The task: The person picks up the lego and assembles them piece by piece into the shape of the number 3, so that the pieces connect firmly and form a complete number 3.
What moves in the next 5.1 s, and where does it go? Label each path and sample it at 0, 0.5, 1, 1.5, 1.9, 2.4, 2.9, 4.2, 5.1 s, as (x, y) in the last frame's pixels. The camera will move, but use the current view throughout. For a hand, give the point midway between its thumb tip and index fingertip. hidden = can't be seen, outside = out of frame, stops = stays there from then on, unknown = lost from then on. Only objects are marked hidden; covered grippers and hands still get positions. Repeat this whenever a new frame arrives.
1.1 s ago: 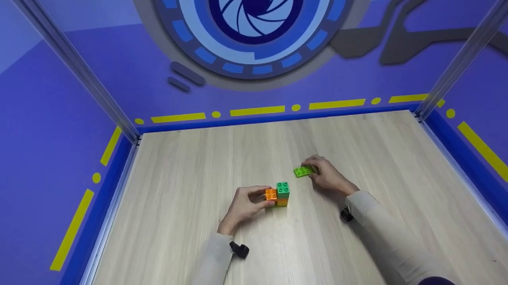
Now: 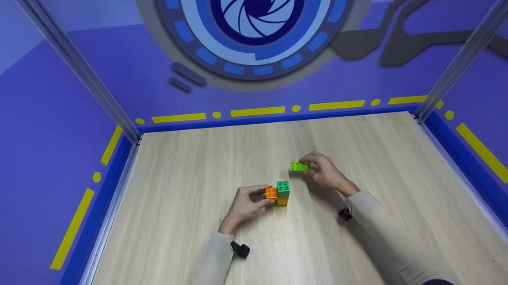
lime green flat lego plate: (299, 166) (294, 165) (287, 166) (283, 170) (279, 176) (277, 183) stops
right hand: (305, 169) (298, 169) (291, 170) (287, 174) (283, 181) (282, 188) (283, 190) (282, 189) (287, 194)

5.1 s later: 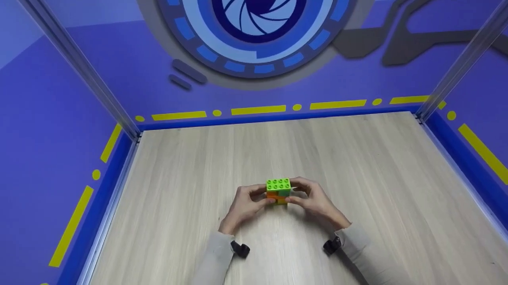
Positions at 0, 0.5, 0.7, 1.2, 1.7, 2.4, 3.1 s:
lime green flat lego plate: (278, 184) (277, 182) (278, 177) (279, 165) (280, 159) (277, 156) (277, 161)
green, orange and yellow lego stack: (279, 196) (278, 195) (278, 193) (280, 185) (282, 180) stops
left hand: (276, 195) (276, 194) (277, 192) (275, 186) (277, 181) stops
right hand: (287, 194) (286, 192) (287, 190) (289, 183) (292, 177) stops

